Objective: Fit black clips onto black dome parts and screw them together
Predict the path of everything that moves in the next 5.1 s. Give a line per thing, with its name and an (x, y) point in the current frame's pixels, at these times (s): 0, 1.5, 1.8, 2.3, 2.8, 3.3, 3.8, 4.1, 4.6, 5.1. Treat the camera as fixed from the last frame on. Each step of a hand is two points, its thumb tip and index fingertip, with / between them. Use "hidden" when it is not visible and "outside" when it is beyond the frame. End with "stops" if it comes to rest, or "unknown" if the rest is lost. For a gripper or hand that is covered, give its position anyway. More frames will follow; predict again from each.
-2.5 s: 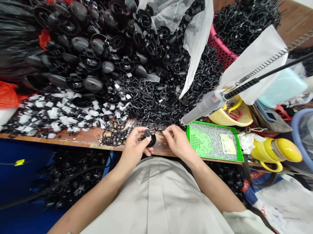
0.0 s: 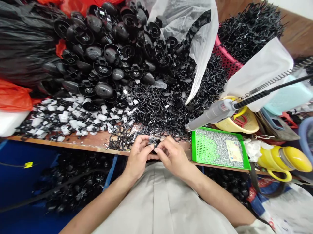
black plastic dome part: (154, 144) (155, 154) (155, 154) (157, 157) (151, 160) (152, 147) (160, 150) (160, 154) (164, 155) (161, 157)
thin black clip: hidden hidden hidden hidden hidden (161, 141) (164, 139) (166, 144) (163, 147) hidden
left hand: (155, 145)/(151, 140) (156, 152)/(155, 146) (157, 154)/(157, 148) (157, 159)/(155, 152) (154, 157)/(152, 151) (154, 145)/(153, 140) (162, 150)/(159, 143) (162, 152)/(161, 145) (167, 153)/(163, 147) (164, 155)/(162, 151)
right hand: (158, 151)/(160, 153) (158, 157)/(154, 148) (158, 159)/(154, 147) (153, 169)/(156, 156) (160, 136)/(161, 137) (163, 141)/(163, 143) (166, 139)/(168, 139) (170, 143)/(172, 147) (167, 143)/(168, 148) (165, 146)/(170, 155)

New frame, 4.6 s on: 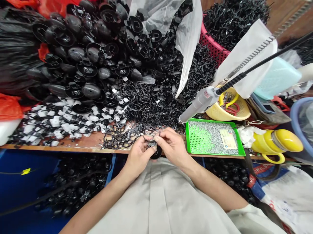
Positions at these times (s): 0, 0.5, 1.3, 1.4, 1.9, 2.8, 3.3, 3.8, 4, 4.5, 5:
black plastic dome part: (155, 150) (152, 151) (153, 155) (154, 157) (144, 145) (145, 140) (148, 146) (146, 149) (142, 149) (140, 150) (141, 138)
thin black clip: hidden hidden hidden hidden hidden (157, 132) (148, 140) (147, 143) hidden hidden hidden
left hand: (158, 147)/(155, 142) (155, 149)/(153, 146) (156, 154)/(152, 149) (156, 155)/(153, 150) (144, 144)/(141, 138) (146, 139)/(141, 134) (148, 143)/(144, 140) (147, 146)/(144, 143) (143, 146)/(140, 143) (142, 148)/(138, 142) (141, 137)/(137, 132)
right hand: (157, 138)/(159, 143) (156, 141)/(162, 149) (156, 144)/(163, 150) (155, 146)/(163, 152) (165, 121)/(161, 119) (159, 131)/(160, 133) (151, 144)/(153, 145) (150, 150)/(151, 150) (150, 141)/(149, 142) (164, 110)/(156, 101) (162, 119)/(154, 114)

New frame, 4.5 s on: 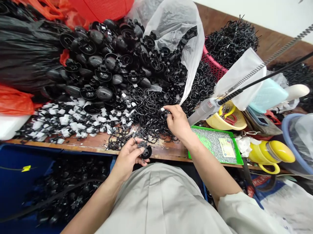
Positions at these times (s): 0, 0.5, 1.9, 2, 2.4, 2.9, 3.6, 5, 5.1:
black plastic dome part: (146, 151) (147, 140) (148, 145) (149, 145) (150, 147) (150, 149) (139, 147) (131, 144) (132, 145)
small black plastic cover: hidden hidden (166, 147) (165, 145) (166, 142) (171, 140) (161, 141) (148, 139) (145, 139)
left hand: (148, 149)/(144, 143) (148, 138)/(144, 134) (147, 143)/(146, 138) (148, 143)/(148, 138) (148, 144)/(149, 138) (141, 138)/(152, 140) (130, 137)/(140, 137) (121, 136)/(132, 135) (121, 136)/(132, 136)
right hand: (170, 115)/(163, 106) (167, 124)/(160, 118) (172, 147)/(171, 149) (169, 150)/(166, 150) (167, 145)/(164, 141) (168, 146)/(166, 136) (157, 144)/(156, 133) (145, 145)/(149, 139) (145, 145)/(149, 140)

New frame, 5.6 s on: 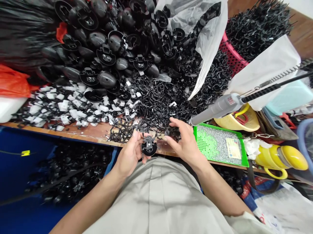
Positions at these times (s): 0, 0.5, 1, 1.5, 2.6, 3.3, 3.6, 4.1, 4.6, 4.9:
black plastic dome part: (149, 148) (155, 147) (155, 149) (157, 154) (166, 154) (167, 150) (164, 160) (162, 140) (194, 155) (193, 146)
grey electric screwdriver: (217, 109) (217, 109) (217, 109) (217, 109) (217, 109) (217, 109) (217, 109) (217, 109) (223, 102) (253, 128)
small black plastic cover: (173, 133) (157, 144) (157, 146) hidden hidden hidden hidden hidden hidden hidden
left hand: (136, 132)/(151, 136) (149, 136)/(159, 136) (160, 153)/(156, 133) (164, 159)/(165, 142) (168, 158)/(172, 147) (168, 154)/(170, 142) (165, 161)/(168, 153) (163, 141)/(160, 131) (198, 151)/(190, 147) (198, 144)/(188, 138)
right hand: (164, 139)/(169, 122) (158, 154)/(162, 130) (168, 147)/(164, 145) (164, 153)/(163, 150) (175, 156)/(176, 155) (172, 148)/(172, 144) (173, 157)/(173, 157) (188, 141)/(180, 142) (204, 123)/(215, 105) (227, 131)/(231, 122)

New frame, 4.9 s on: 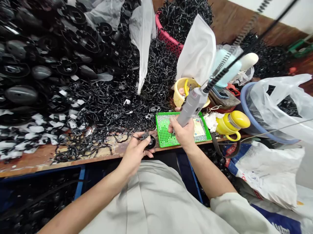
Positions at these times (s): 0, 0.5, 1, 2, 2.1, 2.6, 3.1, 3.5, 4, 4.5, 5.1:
black plastic dome part: (149, 142) (153, 140) (153, 141) (155, 145) (156, 145) (156, 145) (156, 148) (156, 148) (154, 142) stops
grey electric screwdriver: (190, 109) (192, 113) (198, 114) (191, 114) (191, 114) (196, 115) (199, 111) (197, 110) (191, 114) (186, 115) (192, 110)
left hand: (152, 138)/(146, 136) (156, 137)/(150, 135) (156, 137)/(150, 135) (156, 134)/(154, 137) (156, 134)/(154, 138) (155, 135)/(154, 139) (156, 135)/(154, 140) (156, 137)/(156, 140) (164, 145)/(156, 139) stops
right hand: (171, 118)/(177, 108) (173, 121)/(180, 112) (167, 123)/(168, 119) (171, 122)/(176, 118) (172, 122)/(177, 117) (174, 123)/(180, 115) (171, 120)/(175, 115) (170, 122)/(173, 114) (170, 123)/(176, 117) (167, 125)/(172, 120) (167, 120)/(172, 111)

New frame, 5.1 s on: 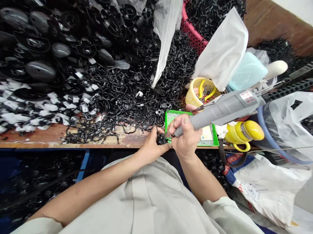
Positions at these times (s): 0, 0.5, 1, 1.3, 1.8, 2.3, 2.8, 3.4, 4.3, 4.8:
black plastic dome part: (162, 140) (162, 141) outside hidden hidden hidden hidden hidden hidden hidden
grey electric screwdriver: (218, 112) (208, 121) (182, 113) (179, 105) (175, 100) (174, 96) stops
small black connector with white tab: (139, 94) (139, 94) (139, 94) (139, 94) (139, 94) (139, 94) (143, 124) (139, 124) (132, 125) (132, 127)
left hand: (171, 144)/(164, 135) (172, 146)/(166, 136) outside (78, 160)/(68, 148) (141, 101)/(139, 97) (132, 121)/(132, 118) (128, 131)/(131, 130) (117, 130)/(118, 129) (123, 126)/(125, 130) (119, 126)/(122, 132)
right hand: (185, 118)/(190, 109) (173, 126)/(180, 119) (160, 123)/(165, 112) (158, 113)/(169, 101) (168, 118)/(177, 108) (153, 119)/(151, 115) (148, 126)/(141, 120) (138, 134)/(136, 125) (132, 121)/(134, 121) (133, 124)/(134, 122)

